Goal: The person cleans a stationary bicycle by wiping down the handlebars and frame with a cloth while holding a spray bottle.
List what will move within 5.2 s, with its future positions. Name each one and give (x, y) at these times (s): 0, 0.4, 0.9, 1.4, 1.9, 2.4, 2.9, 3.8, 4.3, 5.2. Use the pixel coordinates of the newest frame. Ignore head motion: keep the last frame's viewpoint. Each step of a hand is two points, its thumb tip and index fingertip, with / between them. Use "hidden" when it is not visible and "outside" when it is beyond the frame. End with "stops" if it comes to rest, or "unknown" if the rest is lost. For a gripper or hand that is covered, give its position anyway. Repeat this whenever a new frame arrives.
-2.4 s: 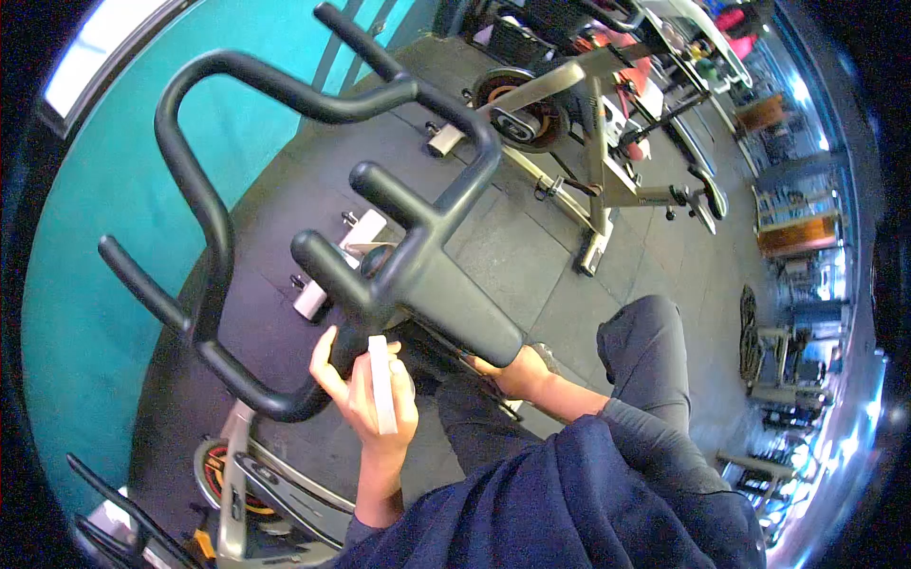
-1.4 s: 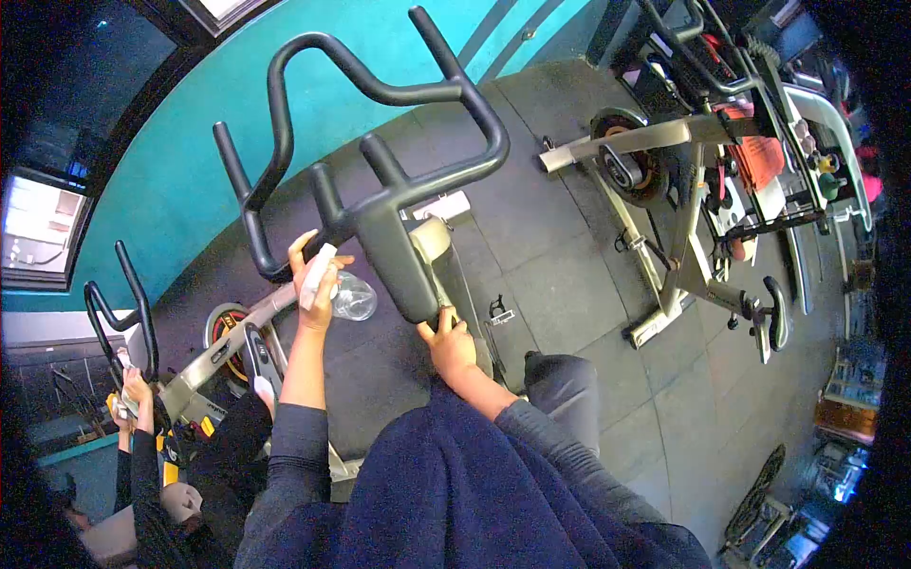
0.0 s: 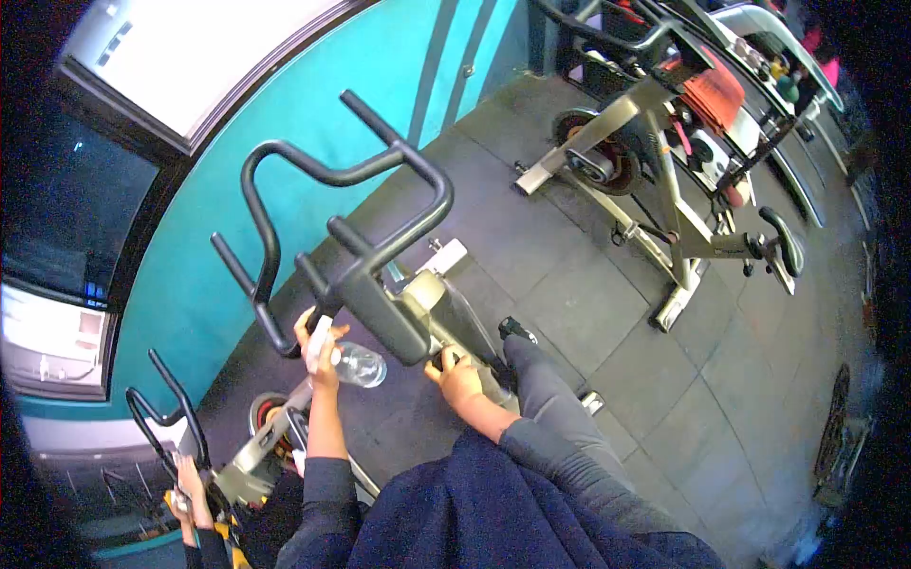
clear spray bottle with white trigger: (346, 358) (344, 355) (342, 355) (341, 364) (340, 361) (349, 361) (429, 488) (478, 527) (488, 503) (521, 500)
olive green cloth: hidden hidden hidden (450, 352) (447, 353) (444, 353) (445, 354) (510, 380) (450, 354) (449, 359)
left hand: (331, 335)/(330, 317) (327, 336)/(330, 322) (328, 334)/(335, 321) (331, 334)/(329, 318) (329, 333)/(331, 320) (332, 330)/(310, 310) (415, 468)/(411, 455) (479, 519)/(457, 504) (494, 497)/(471, 480) (533, 494)/(514, 477)
right hand: (447, 372)/(428, 362) (446, 373)/(429, 363) (449, 371)/(432, 363) (450, 366)/(431, 357) (452, 369)/(433, 356) (448, 370)/(430, 359) (454, 379)/(425, 356) (474, 370)/(473, 344) (454, 370)/(431, 351) (451, 377)/(439, 345)

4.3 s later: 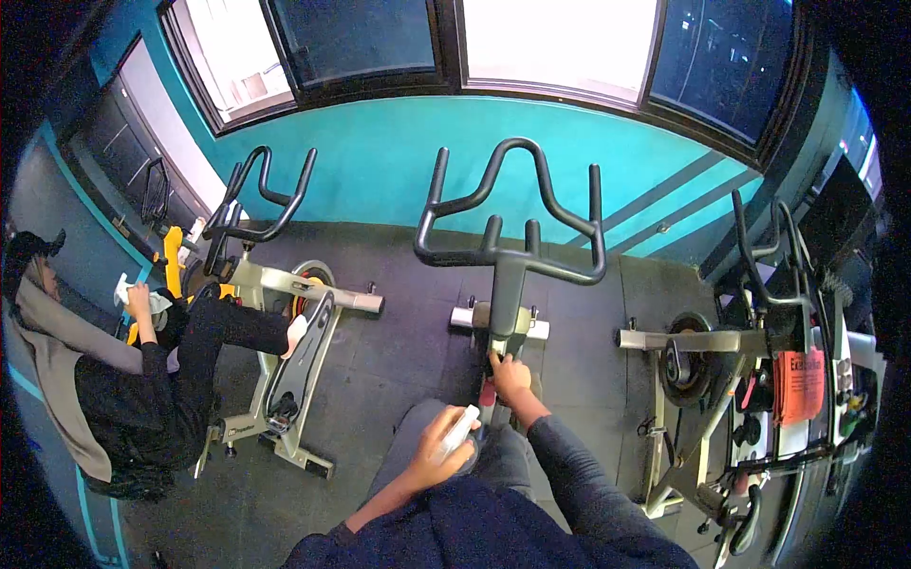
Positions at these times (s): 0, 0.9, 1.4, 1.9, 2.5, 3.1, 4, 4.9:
clear spray bottle with white trigger: (460, 442) (476, 464) (461, 466) (451, 468) (454, 472) (447, 465) (448, 447) (446, 447)
olive green cloth: (501, 364) (496, 366) (487, 383) (480, 379) (521, 373) (522, 370) (513, 379) (525, 406)
left hand: (468, 442)/(471, 416) (488, 467)/(492, 443) (476, 469)/(479, 442) (470, 464)/(473, 444) (470, 472)/(477, 450) (462, 466)/(468, 446) (460, 450)/(464, 426) (460, 448)/(466, 410)
right hand: (492, 375)/(493, 350) (484, 378)/(500, 353) (476, 361)/(504, 360) (486, 349)/(502, 368) (483, 372)/(485, 346) (488, 371)/(483, 359) (490, 369)/(487, 361) (534, 382)/(516, 379)

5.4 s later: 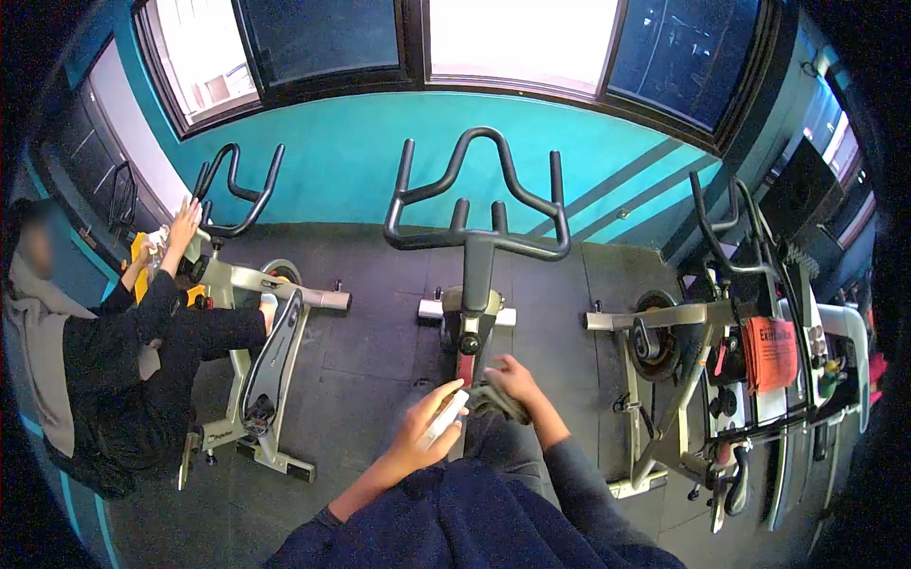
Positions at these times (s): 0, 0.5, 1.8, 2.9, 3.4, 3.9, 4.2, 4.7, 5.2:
clear spray bottle with white trigger: (444, 424) (428, 431) (431, 419) (418, 405) (442, 404) (455, 433) (455, 422) (446, 421) (447, 375)
olive green cloth: (501, 398) (470, 367) (470, 359) (518, 393) (577, 386) (544, 392) (525, 391) (489, 417) (552, 399)
left hand: (457, 422)/(460, 382) (443, 430)/(444, 393) (443, 411)/(441, 371) (430, 402)/(431, 362) (454, 389)/(452, 347) (467, 424)/(484, 376) (470, 409)/(475, 364) (472, 408)/(452, 352) (466, 354)/(453, 302)
right hand: (486, 372)/(492, 357) (468, 350)/(469, 328) (455, 350)/(477, 337) (526, 364)/(502, 377) (610, 375)/(584, 358) (603, 394)/(563, 372) (534, 386)/(523, 376) (472, 408)/(445, 411) (579, 392)/(557, 385)

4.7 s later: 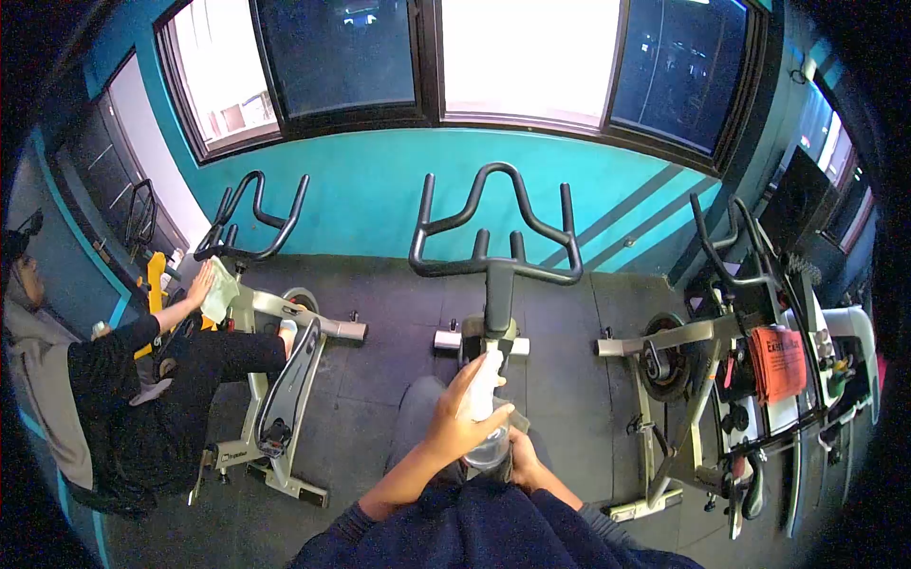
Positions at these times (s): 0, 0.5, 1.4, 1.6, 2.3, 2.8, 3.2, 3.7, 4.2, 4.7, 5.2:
clear spray bottle with white trigger: (484, 420) (477, 386) (470, 424) (463, 428) (458, 441) (462, 433) (462, 430) (460, 441) (476, 443) (478, 446) (486, 445)
olive green cloth: (515, 427) (573, 407) (578, 329) (503, 296) (486, 273) (492, 286) (490, 313) (489, 281) (485, 273) (487, 272) (489, 310)
left hand: (507, 408)/(490, 355) (494, 366)/(482, 318) (479, 414)/(472, 372) (474, 422)/(463, 379) (470, 438)/(464, 396) (474, 433)/(467, 388) (471, 431)/(464, 388) (473, 439)/(465, 397) (490, 441)/(485, 401) (492, 443)/(491, 403) (496, 444)/(502, 404)
right hand: (499, 419)/(473, 423) (598, 398)/(577, 395) (543, 347)/(577, 316) (474, 321)/(490, 295) (482, 280)/(489, 250) (486, 300)/(494, 276) (491, 327)/(494, 303) (483, 292)/(491, 268) (479, 284)/(489, 254) (482, 281)/(490, 254) (486, 326)/(493, 299)

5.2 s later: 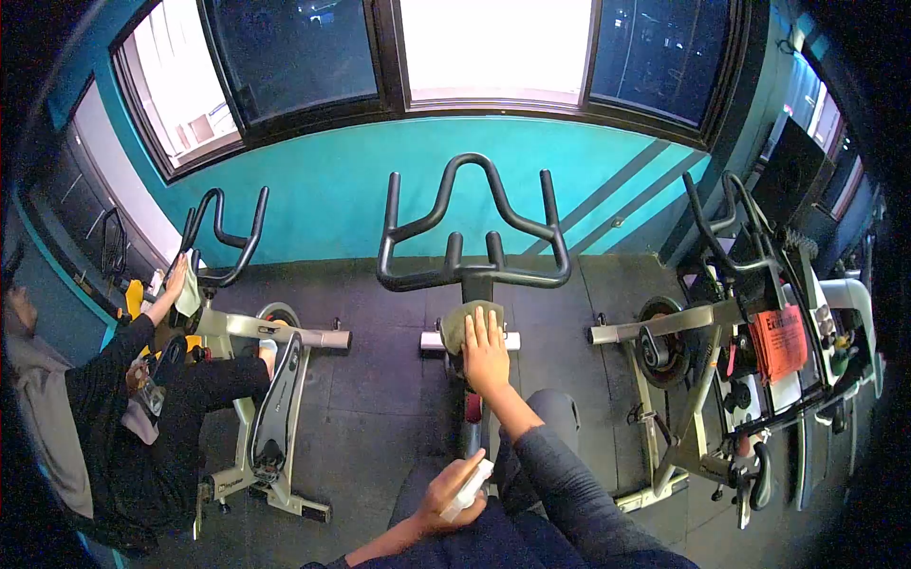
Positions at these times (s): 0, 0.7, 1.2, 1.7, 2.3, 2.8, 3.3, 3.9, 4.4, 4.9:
clear spray bottle with white trigger: (468, 494) (455, 488) (421, 492) (401, 492) (393, 482) (422, 477) (418, 486) (413, 486) (432, 478) (448, 483)
olive green cloth: (467, 327) (466, 306) (462, 293) (502, 385) (456, 259) (474, 304) (537, 378) (490, 242) (478, 290) (481, 395)
left hand: (480, 489)/(483, 451) (469, 485)/(465, 444) (432, 487)/(413, 443) (413, 486)/(384, 442) (406, 478)/(377, 439) (432, 473)/(418, 429) (430, 486)/(416, 442) (425, 482)/(408, 439) (441, 475)/(431, 430) (459, 481)/(459, 435)
right hand: (465, 345)/(470, 315) (458, 313)/(464, 280) (455, 310)/(458, 275) (514, 375)/(512, 363) (447, 259)/(445, 243) (457, 318)/(450, 304) (547, 372)/(549, 361) (499, 252)/(496, 230) (490, 317)/(478, 292) (498, 391)/(492, 388)

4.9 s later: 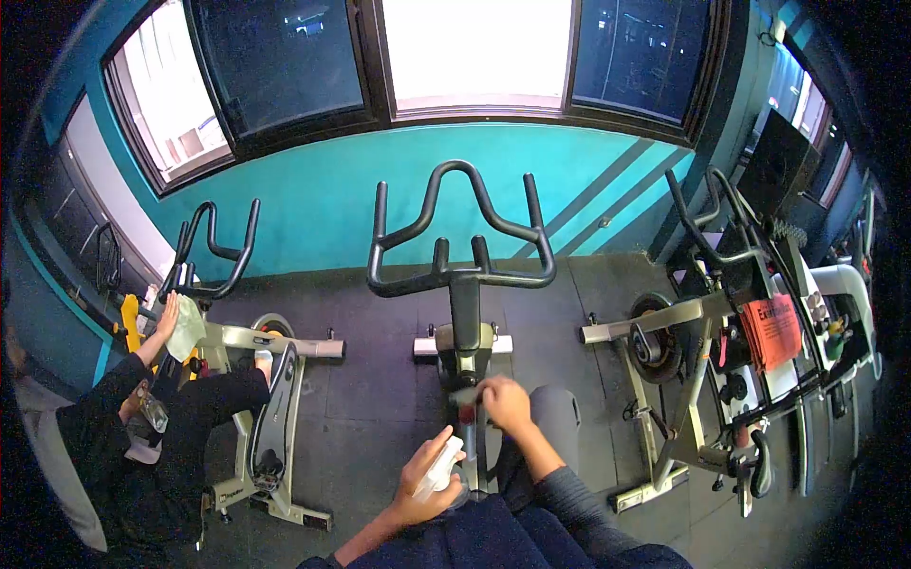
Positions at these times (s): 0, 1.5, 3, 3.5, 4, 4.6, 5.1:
clear spray bottle with white trigger: (441, 477) (411, 482) (432, 477) (420, 478) (413, 479) (383, 461) (382, 468)
olive green cloth: (473, 394) (450, 279) (451, 281) (453, 326) (458, 321) (400, 291) (412, 284)
left hand: (452, 475)/(450, 429) (424, 479)/(405, 434) (442, 473)/(432, 427) (432, 476)/(416, 430) (424, 478)/(408, 432) (396, 461)/(373, 421) (395, 467)/(372, 426)
right hand: (489, 389)/(483, 387) (453, 285)/(445, 268) (457, 287)/(451, 272) (465, 326)/(454, 309) (469, 331)/(455, 311) (400, 298)/(383, 293) (423, 296)/(413, 286)

